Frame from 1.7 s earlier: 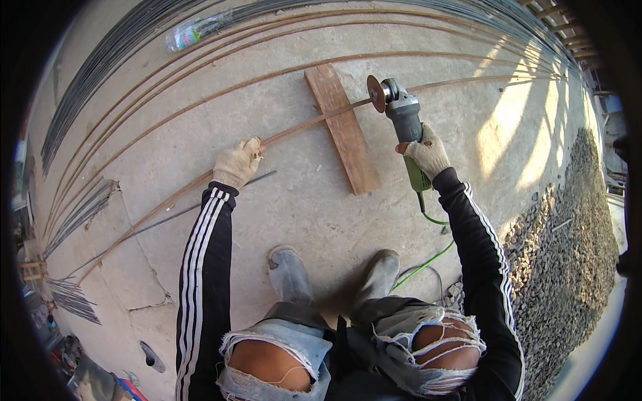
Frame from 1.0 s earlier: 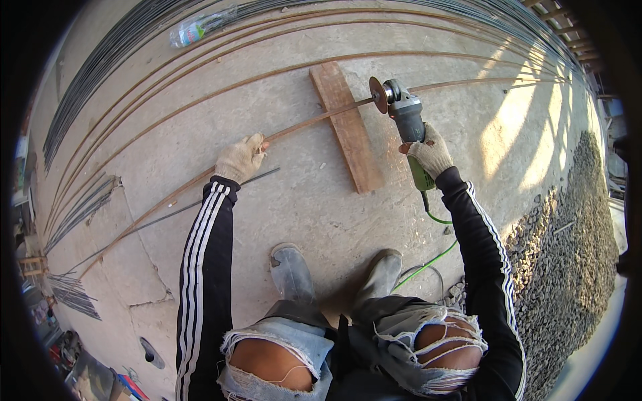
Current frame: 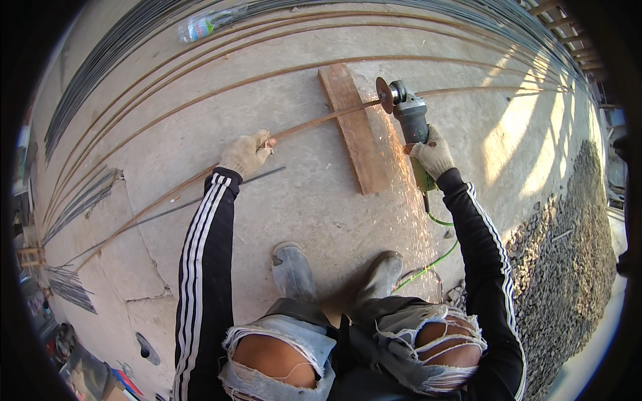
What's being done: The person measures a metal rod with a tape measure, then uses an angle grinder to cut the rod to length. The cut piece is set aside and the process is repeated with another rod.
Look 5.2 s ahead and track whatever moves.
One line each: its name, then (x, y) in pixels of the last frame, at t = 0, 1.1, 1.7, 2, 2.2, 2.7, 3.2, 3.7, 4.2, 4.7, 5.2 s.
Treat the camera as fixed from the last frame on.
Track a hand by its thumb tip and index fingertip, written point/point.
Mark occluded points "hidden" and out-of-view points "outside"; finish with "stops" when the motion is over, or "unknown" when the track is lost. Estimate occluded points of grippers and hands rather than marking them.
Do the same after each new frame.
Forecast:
green and grey angle grinder: (414, 126) (415, 127) (415, 125) (415, 126) (416, 127) (415, 126) (415, 125) (427, 136) (458, 149) (454, 136) (437, 129)
long rusty metal rod: (257, 144) (258, 144) (259, 144) (259, 145) (260, 146) (260, 144) (259, 143) (260, 147) (229, 112) (188, 134) (188, 134)
left hand: (269, 145)/(265, 137) (271, 145)/(266, 140) (271, 143)/(266, 141) (270, 143)/(265, 142) (272, 143)/(265, 142) (271, 144)/(266, 140) (271, 145)/(266, 143) (270, 146)/(267, 140) (247, 105)/(244, 99) (384, 166)/(375, 154) (410, 184)/(405, 179)
right hand: (408, 148)/(414, 135) (411, 150)/(416, 137) (409, 148)/(416, 134) (409, 148)/(416, 137) (410, 150)/(418, 139) (410, 148)/(416, 135) (410, 147)/(416, 133) (420, 157)/(428, 145) (446, 165)/(454, 153) (441, 146)/(444, 144) (434, 140)/(424, 130)

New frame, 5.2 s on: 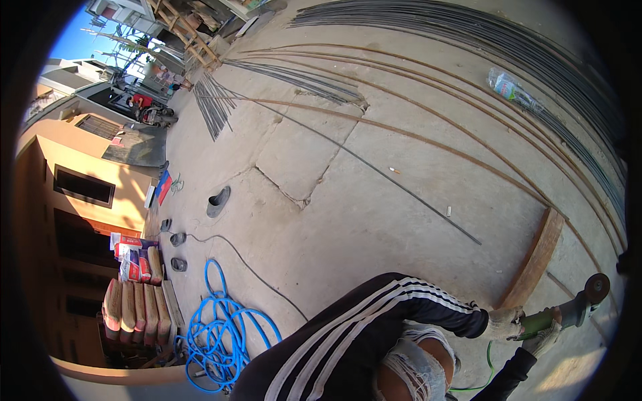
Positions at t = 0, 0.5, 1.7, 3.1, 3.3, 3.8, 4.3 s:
green and grey angle grinder: (564, 315) (563, 326) (588, 225) outside outside outside outside
left hand: (522, 332)/(521, 326) (511, 318)/(517, 311) (575, 256)/(561, 242) outside outside outside outside
right hand: (555, 321)/(557, 308) (526, 305)/(532, 297) outside outside outside outside outside

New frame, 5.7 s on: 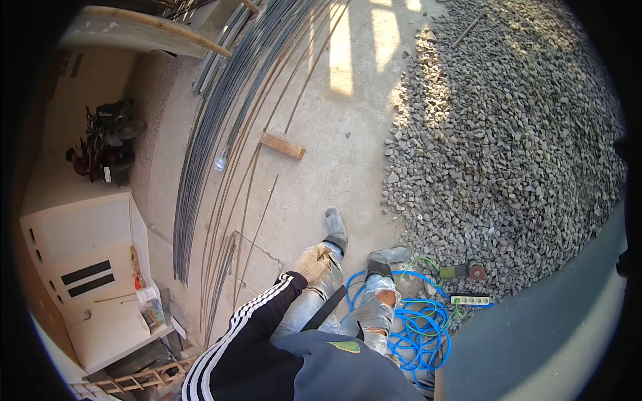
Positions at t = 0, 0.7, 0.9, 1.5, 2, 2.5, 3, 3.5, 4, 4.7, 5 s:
wooden block: (283, 146) (283, 146) (283, 146) (283, 146) (288, 144) (244, 143) (216, 154) stops
left hand: (326, 258)/(328, 251) (262, 273)/(263, 272) (272, 284)/(274, 285) (338, 324)/(341, 328) (301, 299)/(306, 303) (276, 276)/(281, 279) (286, 220)/(296, 222) (258, 198)/(265, 199) (247, 226)/(252, 228) (206, 214)/(214, 215) (223, 216)/(229, 215)
right hand: (384, 353)/(386, 352) (394, 210)/(395, 207) (363, 148)/(364, 145) (302, 150)/(306, 133) (297, 153)/(301, 145) (248, 136)/(244, 129) (224, 134)/(222, 134) (269, 102)/(273, 99) (226, 117)/(228, 116) (207, 104)/(210, 105) (179, 131)/(182, 132)

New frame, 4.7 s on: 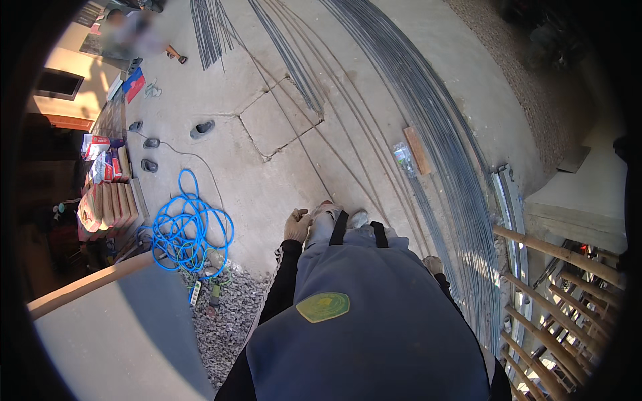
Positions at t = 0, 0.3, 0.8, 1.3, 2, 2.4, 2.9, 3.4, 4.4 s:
left hand: (307, 217)/(306, 214) (296, 229)/(296, 230) (285, 170)/(286, 173) (295, 107)/(292, 111) (330, 82)/(328, 84) (339, 75)/(339, 77) (281, 8)/(280, 9) (296, 8)/(294, 12) outside
right hand: (426, 255)/(425, 254) (437, 209)/(436, 205) (423, 187)/(424, 183) (425, 136)/(423, 136) (452, 42)/(452, 45) (387, 1)/(384, 2) (394, 4)/(393, 5) outside outside

